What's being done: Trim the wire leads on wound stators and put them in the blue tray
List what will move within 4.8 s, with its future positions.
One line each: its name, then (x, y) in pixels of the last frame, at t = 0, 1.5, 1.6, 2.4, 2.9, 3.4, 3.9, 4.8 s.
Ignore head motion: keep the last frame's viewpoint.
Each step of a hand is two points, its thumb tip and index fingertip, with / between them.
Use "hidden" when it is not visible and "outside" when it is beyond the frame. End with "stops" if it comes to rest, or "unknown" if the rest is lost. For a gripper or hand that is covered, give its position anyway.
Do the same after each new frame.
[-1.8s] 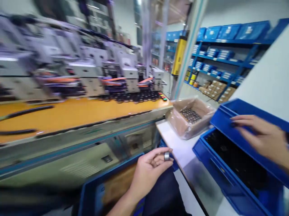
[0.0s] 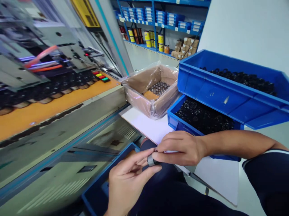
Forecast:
silver metal stator core: (151, 161) (154, 162) (155, 163) (158, 162) (157, 151) (159, 150) (157, 149) outside
black plastic stator end cap: (156, 161) (159, 163) (159, 165) (156, 158) (155, 146) (159, 146) (155, 144) outside
left hand: (161, 165)/(152, 150) (162, 170)/(158, 152) (163, 171)/(159, 153) (154, 162)/(155, 157) (150, 150)/(155, 134) (160, 155)/(158, 144) (149, 145)/(154, 132) outside
right hand: (161, 161)/(155, 158) (160, 170)/(158, 160) (160, 171)/(158, 161) (163, 167)/(157, 160) (161, 153)/(157, 147) (162, 154)/(159, 150) (160, 150)/(157, 147) (160, 146)/(152, 142)

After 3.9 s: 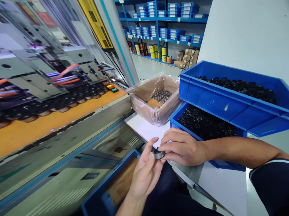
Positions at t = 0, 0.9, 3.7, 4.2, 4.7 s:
silver metal stator core: (159, 155) outside hidden hidden hidden
black plastic stator end cap: (157, 151) outside hidden hidden hidden
silver metal stator core: hidden hidden (143, 107) (126, 168) (141, 168)
black plastic stator end cap: hidden hidden hidden (159, 132) (154, 161)
left hand: (151, 152)/(156, 139) (18, 125)/(9, 129) (150, 109)/(143, 112) (135, 172)/(120, 166) (147, 173)/(140, 161)
right hand: (162, 156)/(159, 153) (161, 153)/(154, 148) (189, 127)/(188, 130) (162, 133)/(161, 132) (157, 159)/(153, 159)

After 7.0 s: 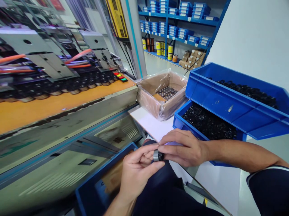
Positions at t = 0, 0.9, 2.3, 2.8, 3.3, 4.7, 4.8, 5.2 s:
silver metal stator core: (156, 155) (159, 156) (113, 166) (122, 170) (153, 171) (157, 164) stops
black plastic stator end cap: hidden hidden hidden hidden hidden (161, 165) (157, 159) (156, 161)
left hand: (164, 162)/(159, 146) (167, 163)/(160, 148) (124, 168)/(119, 158) (127, 194)/(134, 158) (156, 205)/(160, 161) (163, 168)/(155, 155) (163, 166)/(155, 152) (159, 167)/(156, 160)
right hand: (164, 158)/(160, 151) (163, 163)/(161, 150) (224, 88)/(230, 93) unknown

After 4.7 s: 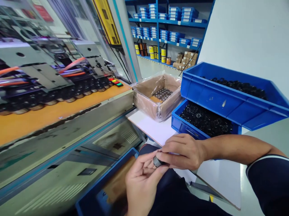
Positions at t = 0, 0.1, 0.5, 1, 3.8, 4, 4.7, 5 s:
black plastic stator end cap: (161, 160) (156, 155) (156, 158) (157, 153) hidden hidden hidden hidden
silver metal stator core: hidden hidden hidden hidden hidden (155, 90) (134, 157) (146, 156)
black plastic stator end cap: hidden hidden hidden hidden hidden hidden (156, 144) (159, 153)
left hand: (163, 164)/(155, 153) (163, 163)/(154, 150) (159, 164)/(156, 158) (152, 161)/(152, 143) (167, 85)/(165, 84) (159, 90)/(155, 91) (139, 161)/(132, 155) (152, 161)/(145, 152)
right hand: (163, 170)/(158, 157) (165, 163)/(159, 156) (163, 161)/(158, 159) (164, 160)/(161, 154) (186, 123)/(188, 124) (186, 121)/(186, 121) (160, 139)/(159, 138) (163, 150)/(159, 149)

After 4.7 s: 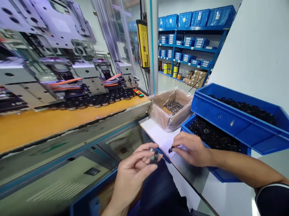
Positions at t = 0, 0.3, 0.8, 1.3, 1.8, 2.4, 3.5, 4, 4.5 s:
silver metal stator core: (154, 158) (161, 160) (169, 162) (167, 164) (167, 164) (169, 164) (157, 166) (151, 167) (151, 162)
black plastic stator end cap: (171, 149) (173, 158) (175, 161) (173, 163) (173, 165) (174, 164) (159, 164) (152, 164) hidden
left hand: (157, 162)/(153, 155) (165, 165)/(161, 156) (175, 169)/(171, 155) (172, 170)/(168, 156) (173, 172)/(170, 156) (174, 174)/(171, 155) (163, 175)/(160, 159) (165, 178)/(158, 153) (157, 170)/(152, 156)
right hand: (174, 146)/(173, 145) (176, 156)/(173, 154) (178, 161)/(174, 158) (176, 167)/(172, 160) (177, 167)/(173, 160) (178, 168)/(175, 160) unknown

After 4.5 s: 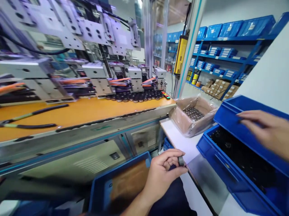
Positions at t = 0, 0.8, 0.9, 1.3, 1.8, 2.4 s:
silver metal stator core: (181, 161) (196, 165) (196, 165) (196, 168) (202, 171) (203, 166)
left hand: (187, 171)/(182, 156) (203, 173)/(197, 158) (203, 172)/(196, 158) (201, 178)/(198, 160) (206, 176)/(202, 162) (203, 168)/(200, 156)

